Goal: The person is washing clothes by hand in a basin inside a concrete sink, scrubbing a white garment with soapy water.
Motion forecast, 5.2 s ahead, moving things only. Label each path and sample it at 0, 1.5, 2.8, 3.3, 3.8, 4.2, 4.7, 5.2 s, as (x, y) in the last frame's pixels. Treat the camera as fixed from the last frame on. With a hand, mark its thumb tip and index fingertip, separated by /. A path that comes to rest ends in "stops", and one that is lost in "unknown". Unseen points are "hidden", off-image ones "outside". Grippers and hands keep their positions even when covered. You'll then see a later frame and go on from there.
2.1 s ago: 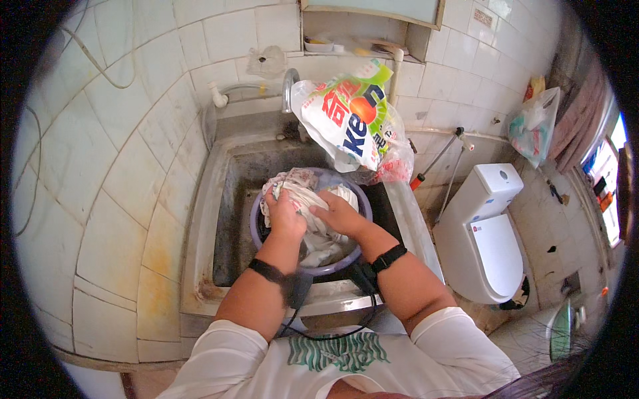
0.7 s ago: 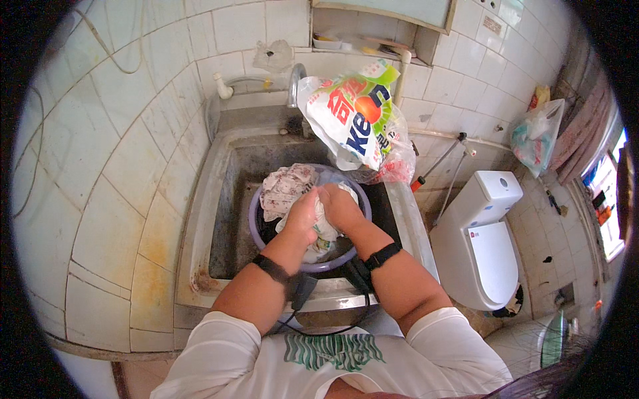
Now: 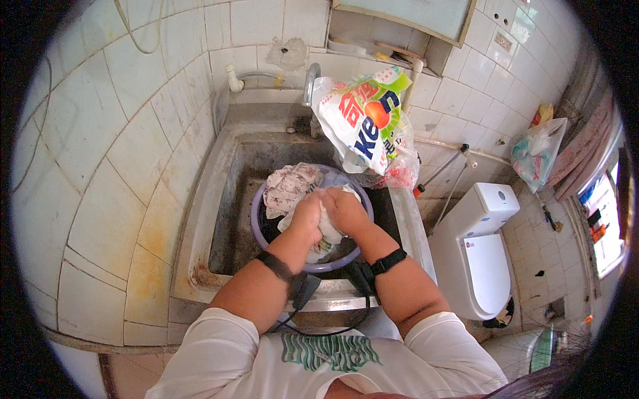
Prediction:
white garment with colorful print: (326, 229) (320, 237) (327, 230) (321, 221) (333, 216) (320, 221) (319, 229) (321, 230)
left hand: (320, 190)/(332, 193) (315, 194)/(333, 198) (318, 189)/(333, 193) (302, 180)/(304, 184) (322, 189)/(341, 223) (301, 180)/(303, 187) (318, 191)/(315, 196) (320, 198)/(319, 200)
right hand: (323, 196)/(323, 199) (311, 206)/(313, 210) (325, 194)/(324, 200) (313, 207)/(317, 199) (337, 191)/(339, 176) (325, 205)/(325, 192) (332, 229)/(317, 214) (338, 252)/(335, 241)

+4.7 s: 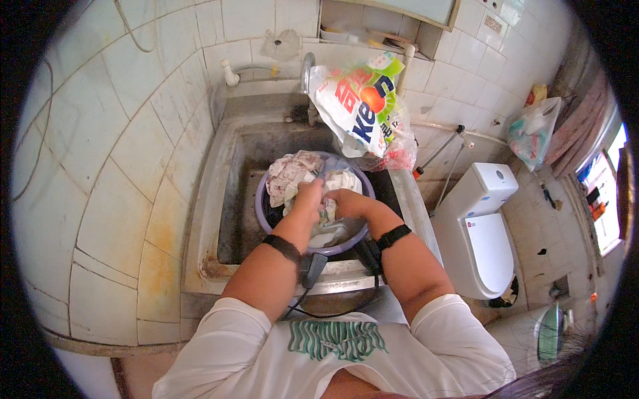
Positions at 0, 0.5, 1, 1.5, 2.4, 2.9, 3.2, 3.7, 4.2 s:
white garment with colorful print: (326, 214) (328, 216) (333, 211) (338, 198) (335, 211) (341, 208) (329, 214) (335, 212) (339, 210)
left hand: (323, 177)/(320, 182) (325, 184)/(324, 187) (327, 182)/(327, 186) (324, 168)/(337, 177) (323, 175)/(336, 179) (332, 175)/(344, 180) (316, 174)/(330, 177) (324, 174)/(335, 181) (328, 174)/(340, 178)
right hand: (338, 214)/(323, 199) (345, 236)/(341, 226) (338, 229)/(341, 223) (343, 167)/(339, 166) (330, 173)/(336, 176) (334, 172)/(339, 177) (316, 186)/(320, 183) (332, 173)/(334, 179) (334, 169)/(338, 177)

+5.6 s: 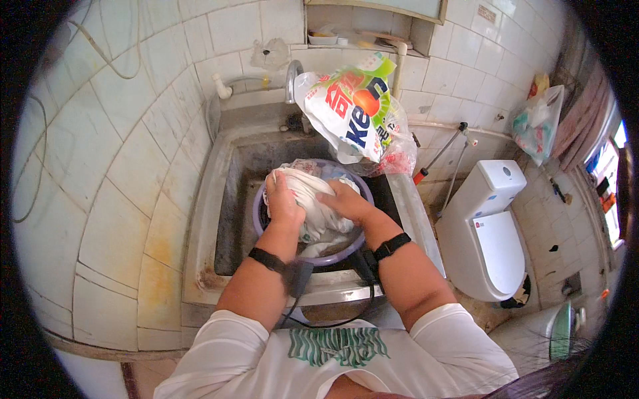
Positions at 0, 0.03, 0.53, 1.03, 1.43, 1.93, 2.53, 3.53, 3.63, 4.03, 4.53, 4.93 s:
white garment with colorful print: (316, 207) (316, 207) (325, 229) (326, 229) (327, 212) (320, 209) (320, 210) (323, 215) (327, 217) (322, 221) (316, 219) (322, 221)
left hand: (278, 171)/(283, 168) (280, 171)/(284, 168) (308, 182)/(320, 181) (316, 183)/(330, 185) (323, 182)/(322, 181) (305, 182)/(287, 169) (296, 176)/(296, 168) (318, 241)/(333, 238) (315, 243)/(333, 239) (321, 245)/(327, 235) (314, 238)/(321, 233) (315, 229)/(319, 225)
right hand: (319, 198)/(321, 189) (319, 195)/(321, 186) (309, 195)/(315, 192) (313, 190)/(317, 193) (332, 173)/(336, 178) (336, 209)/(336, 196) (345, 186)/(349, 182) (346, 185)/(345, 185) (342, 188)/(341, 187) (334, 192)/(332, 193) (334, 196)/(331, 193) (327, 196)/(327, 193)

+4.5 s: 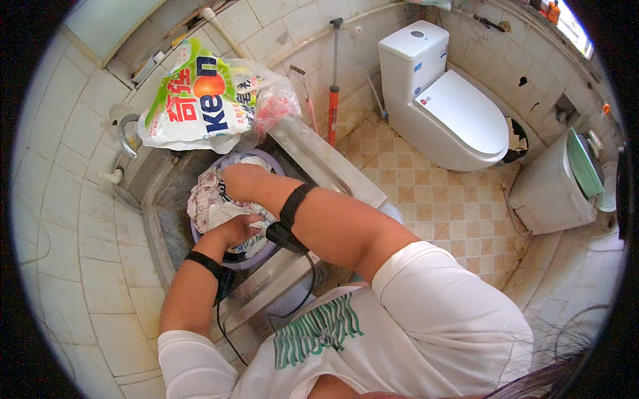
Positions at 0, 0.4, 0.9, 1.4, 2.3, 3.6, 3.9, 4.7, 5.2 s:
white garment with colorful print: (244, 215) (249, 214) (226, 218) (242, 217) (250, 209) (243, 201) (241, 204) (232, 208) (214, 204)
left hand: (258, 231)/(263, 221) (251, 224)/(255, 216) (184, 206)/(193, 194) (209, 200)/(214, 194) (223, 185)/(234, 177) (225, 187)/(221, 184) (211, 191)/(209, 183) (178, 212)/(172, 205) (160, 222)/(152, 216)
right hand: (237, 189)/(236, 187) (231, 193)/(233, 189) (201, 201)/(210, 195) (214, 211)/(218, 200) (220, 184)/(231, 180) (226, 144)/(235, 156) (224, 168)/(233, 168) (244, 162)/(248, 152) (234, 135)/(233, 125)

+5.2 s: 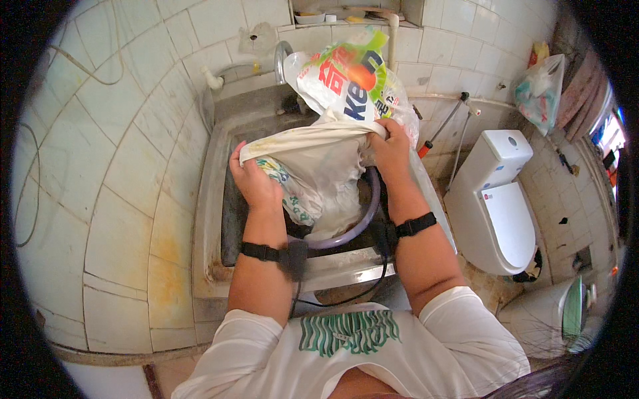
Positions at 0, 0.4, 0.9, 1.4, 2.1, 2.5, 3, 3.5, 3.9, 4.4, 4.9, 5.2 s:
white garment with colorful print: (318, 175) (318, 184) (319, 182) (334, 192) (321, 179) (325, 177) (325, 177) (331, 173) (327, 175) (307, 151) (300, 154) (298, 185)
left hand: (251, 153)/(245, 142) (251, 160)/(247, 151) (258, 161)/(253, 153) (310, 174)/(308, 148) (260, 152)/(259, 145) (258, 155)/(262, 147) (258, 153)/(263, 146) (270, 152)/(274, 156) (258, 151)/(264, 152) (234, 112)/(250, 110) (223, 110)/(239, 112) (225, 121)/(239, 129)
right hand: (372, 132)/(374, 124) (362, 144)/(364, 138) (364, 134)/(364, 134) (359, 138)/(352, 139) (364, 139)/(365, 135) (373, 133)/(376, 125) (376, 131)/(378, 119) (404, 120)/(403, 117) (391, 124)/(392, 121) (387, 57)/(382, 57) (348, 50)/(344, 53) (335, 137)/(331, 122)

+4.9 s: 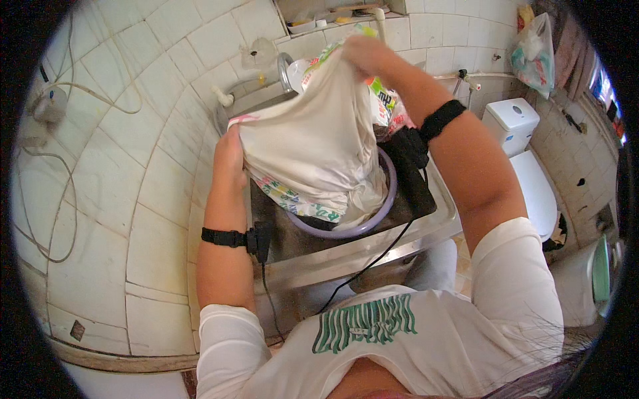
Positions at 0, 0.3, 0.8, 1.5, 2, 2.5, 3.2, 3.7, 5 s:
white garment with colorful print: (318, 152) (320, 180) (313, 181) (321, 173) (320, 181) (306, 137) (342, 180) (347, 185) (345, 180)
left hand: (240, 122)/(255, 121) (244, 132)/(258, 137) (245, 144)/(255, 147) (245, 136)/(261, 132) (266, 138)/(279, 137) (181, 118)/(195, 104) (292, 151)/(299, 150) (337, 217)/(339, 204) (346, 215)/(351, 212)
right hand: (343, 50)/(341, 54) (348, 132)/(341, 119) (345, 156)/(346, 150) (357, 114)/(355, 104) (364, 179)/(366, 173) (380, 82)/(376, 86) (366, 154)/(368, 149) (392, 178)/(396, 175) (389, 196)/(378, 189)

